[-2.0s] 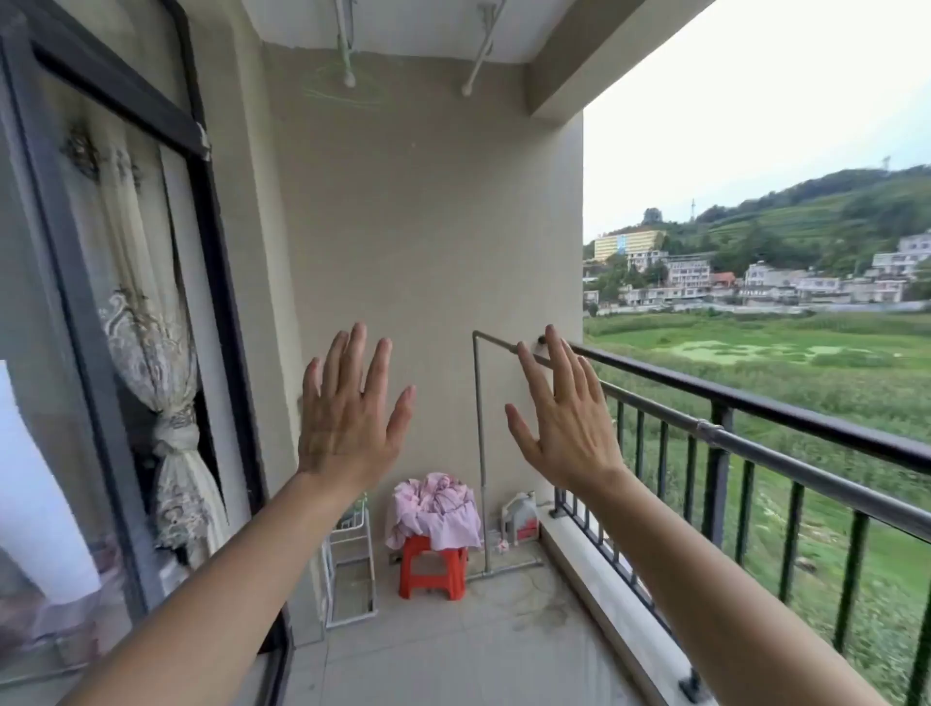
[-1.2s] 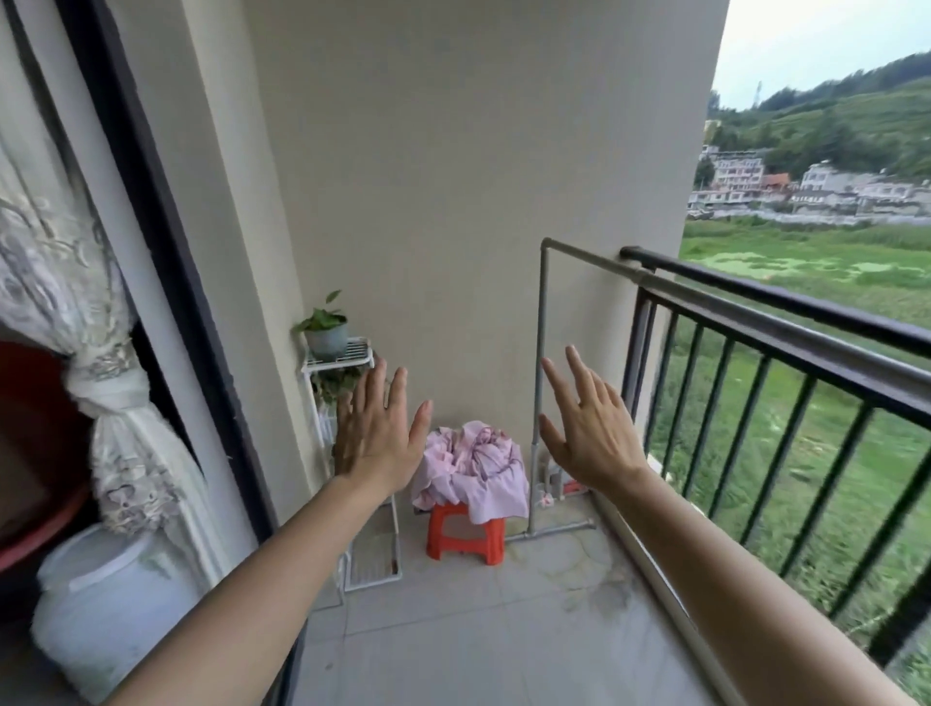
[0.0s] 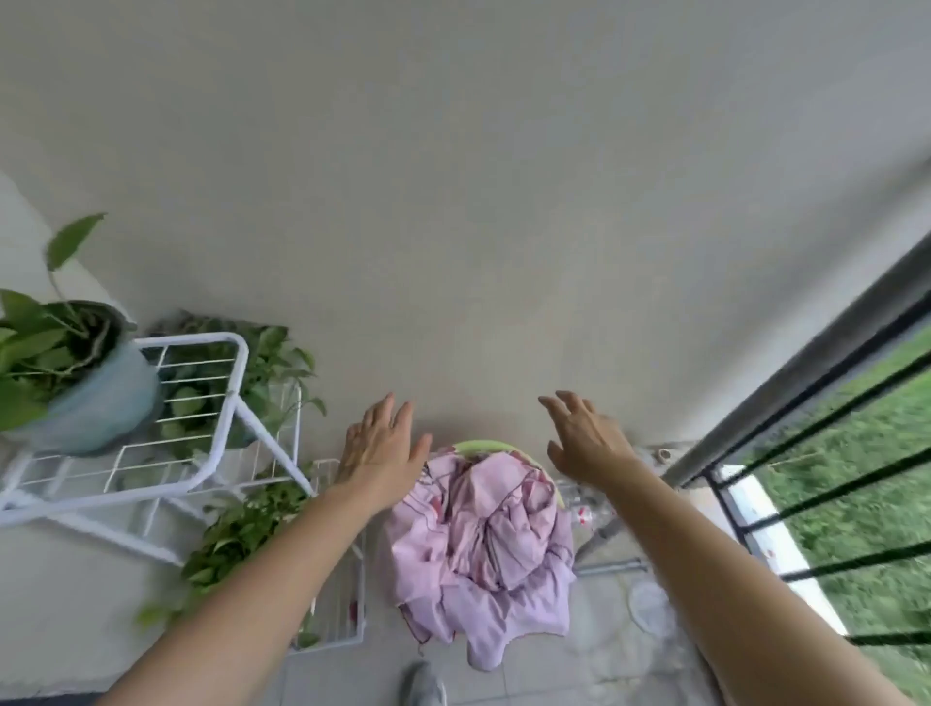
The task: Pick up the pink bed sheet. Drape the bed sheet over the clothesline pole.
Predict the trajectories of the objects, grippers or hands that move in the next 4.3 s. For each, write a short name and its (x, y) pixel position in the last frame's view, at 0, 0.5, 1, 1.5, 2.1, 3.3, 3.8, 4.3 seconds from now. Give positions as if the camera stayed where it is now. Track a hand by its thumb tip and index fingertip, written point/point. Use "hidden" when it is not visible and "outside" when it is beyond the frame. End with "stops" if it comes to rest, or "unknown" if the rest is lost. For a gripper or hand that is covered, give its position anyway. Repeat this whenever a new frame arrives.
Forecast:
pink patterned bed sheet: (483, 550) (472, 530) (482, 535) (497, 495) (521, 293) (735, 605) (805, 441) (680, 361)
left hand: (427, 429)/(407, 396) (463, 523)/(453, 510) (492, 523)/(477, 527) (495, 448)/(501, 430) (506, 120)/outside (866, 93)/(802, 14) (794, 354)/(793, 293) outside
right hand: (552, 441)/(544, 393) (509, 494)/(491, 448) (524, 526)/(512, 503) (512, 471)/(531, 428) outside outside outside (863, 337)/(885, 281)

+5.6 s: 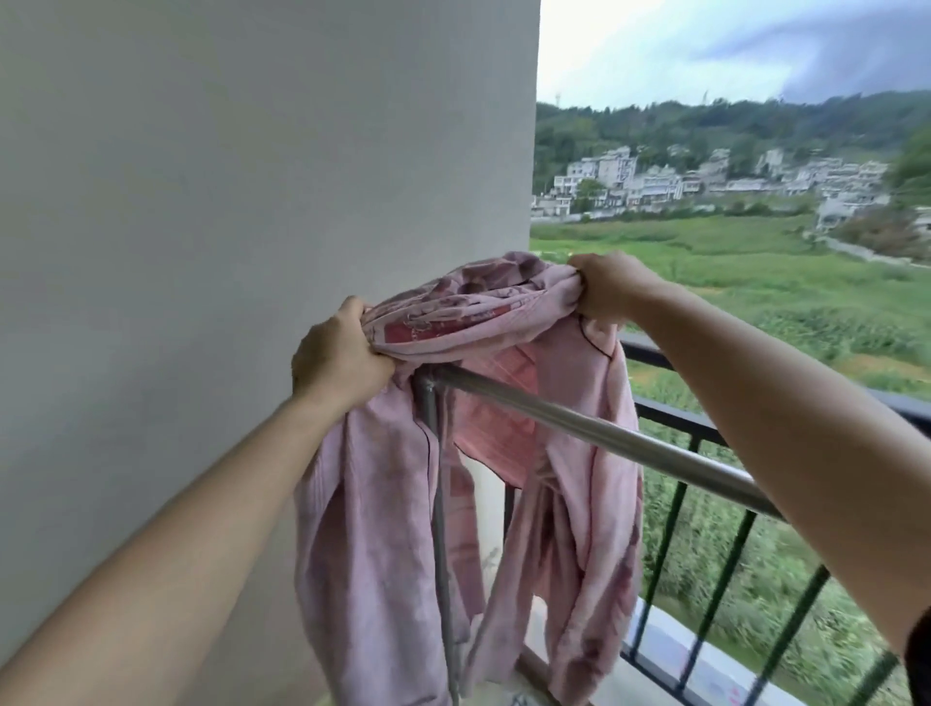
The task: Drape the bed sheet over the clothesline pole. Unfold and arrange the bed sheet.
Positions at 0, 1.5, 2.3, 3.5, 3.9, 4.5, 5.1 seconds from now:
pink patterned bed sheet: (487, 437) outside outside (697, 683) (629, 665) (681, 657) (680, 642)
left hand: (391, 349)/(377, 321) outside outside (488, 437)/(498, 460) (421, 353)/(426, 379) (403, 389)/(414, 408) (406, 350)/(414, 357)
right hand: (581, 298)/(577, 286) outside unknown

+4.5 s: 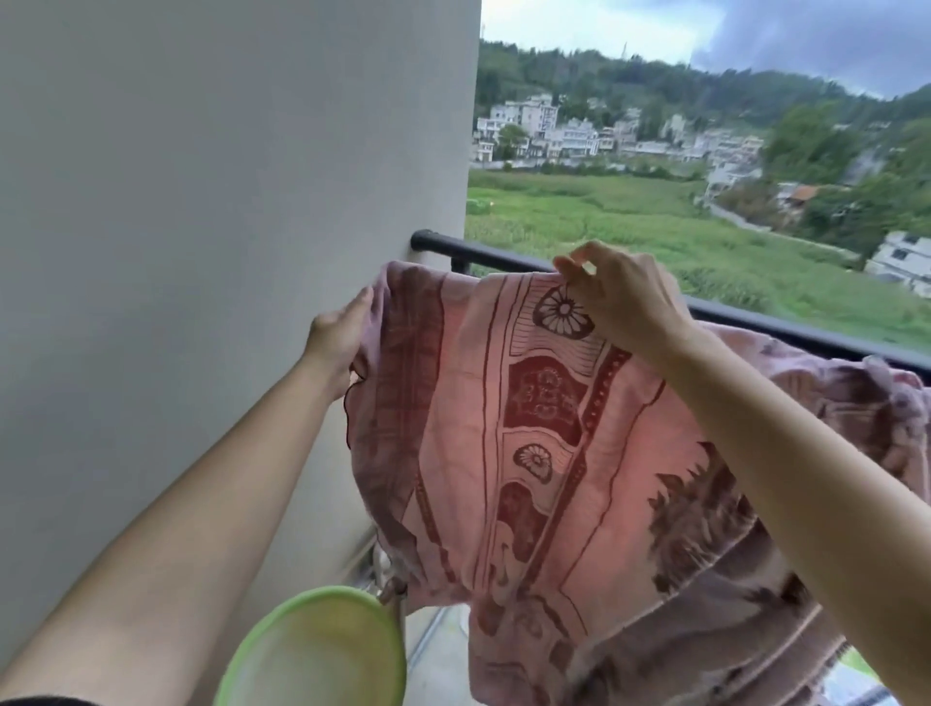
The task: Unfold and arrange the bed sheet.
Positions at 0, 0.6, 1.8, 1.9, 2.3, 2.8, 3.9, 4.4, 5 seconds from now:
pink patterned bed sheet: (611, 480) (610, 472) (609, 484) (606, 492) (621, 521) (748, 607) (839, 658) outside outside
left hand: (374, 291)/(385, 310) (375, 254)/(383, 262) (497, 276)/(480, 305) (490, 278)/(475, 302) (531, 300)/(514, 312) (776, 381)/(729, 360) outside outside unknown
right hand: (560, 261)/(569, 266) (532, 285)/(533, 271) (617, 360)/(668, 336) (661, 379)/(719, 346) (900, 466)/outside outside outside unknown

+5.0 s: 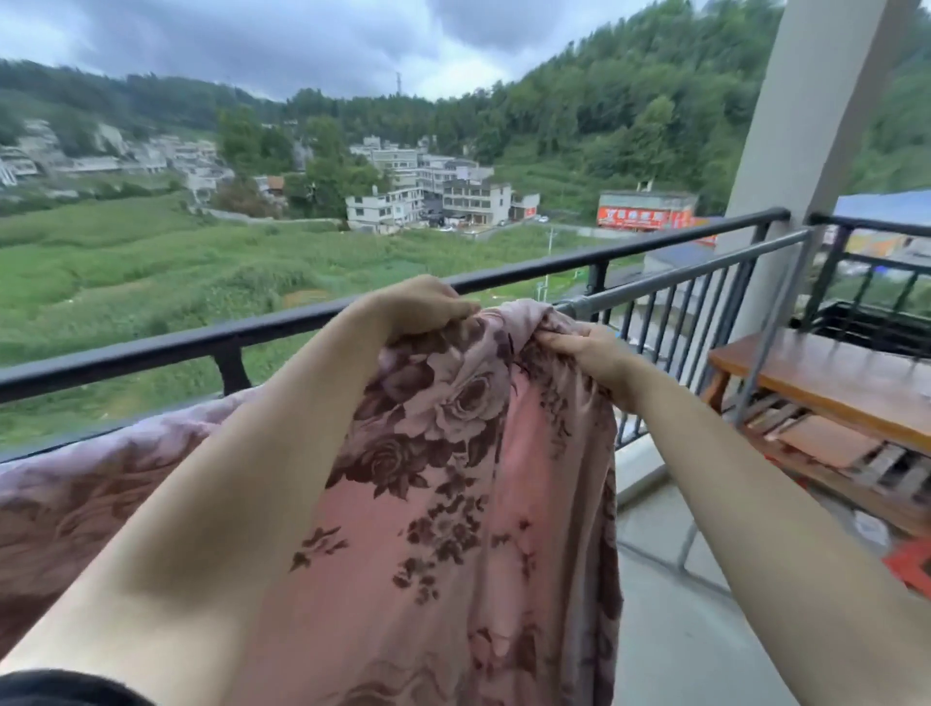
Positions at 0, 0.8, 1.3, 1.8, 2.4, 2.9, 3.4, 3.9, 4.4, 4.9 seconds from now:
pink patterned bed sheet: (407, 509) (564, 434) (563, 416) (611, 403) (692, 378) (720, 327) (731, 304) (782, 308) (783, 324) (784, 313)
left hand: (480, 304)/(463, 336) (601, 293)/(579, 310) (558, 168)/(559, 187) (655, 269)/(643, 284) (741, 238)/(729, 253) (749, 240)/(736, 247) (786, 189)/(782, 198) (818, 220)/(801, 229) (829, 215)/(797, 239) (815, 215)/(793, 237)
right hand: (535, 340)/(530, 347) (610, 348)/(589, 370) (733, 226)/(734, 241) (695, 257)/(702, 261) (765, 306)/(774, 321) (787, 241)/(776, 241) (812, 217)/(808, 221) (856, 234)/(849, 241) (843, 254)/(826, 247) (786, 257)/(766, 267)

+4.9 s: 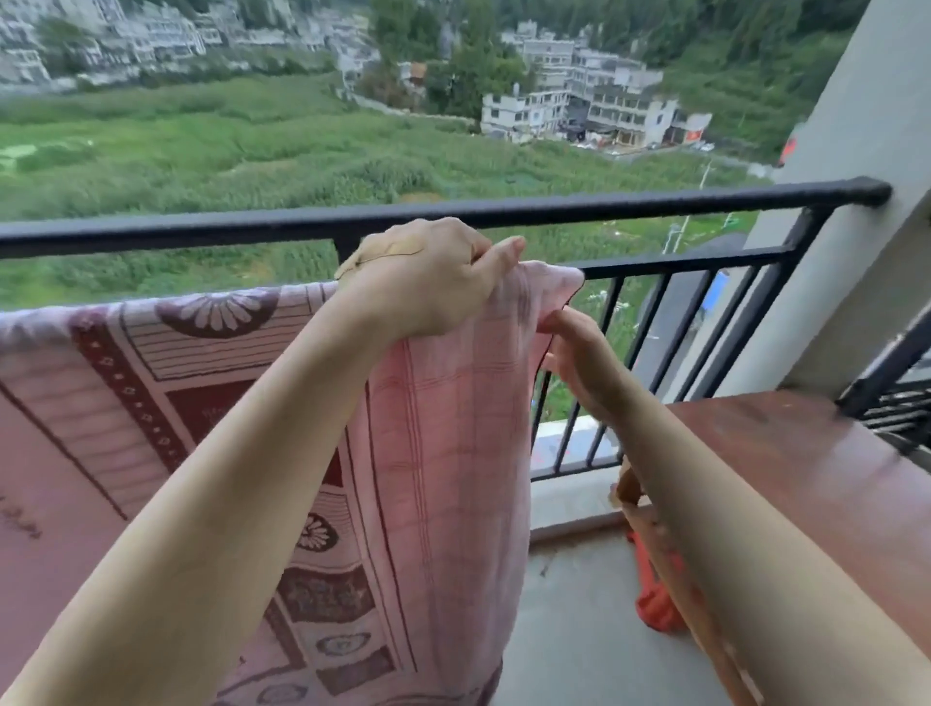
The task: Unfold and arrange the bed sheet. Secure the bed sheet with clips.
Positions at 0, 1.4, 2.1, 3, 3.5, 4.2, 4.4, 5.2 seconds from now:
pink patterned bed sheet: (320, 495) (279, 520) (180, 510) (133, 500) (316, 511) (773, 663) stops
white plastic clip: outside outside outside outside outside outside outside (898, 631)
left hand: (525, 231)/(462, 287) (259, 262)/(243, 331) (52, 313)/(3, 295) (277, 265)/(255, 312) (487, 276)/(452, 279) outside outside (813, 648)/(780, 616)
right hand: (528, 324)/(508, 333) (546, 270)/(525, 253) (334, 297)/(361, 280) (450, 335)/(460, 269) (644, 332)/(641, 333) outside outside (904, 642)/(903, 630)

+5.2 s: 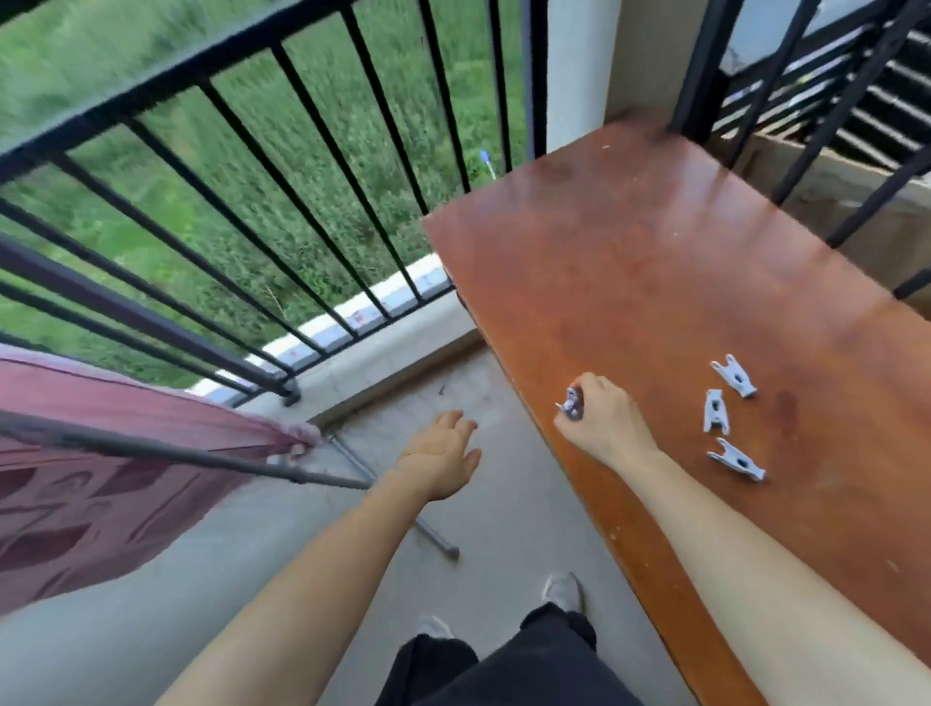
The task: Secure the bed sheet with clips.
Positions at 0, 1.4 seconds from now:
pink patterned bed sheet: (102, 473) outside
white plastic clip: (570, 403) (88, 348)
left hand: (478, 447)/(471, 420) outside
right hand: (565, 415)/(574, 402) (51, 371)/(74, 337)

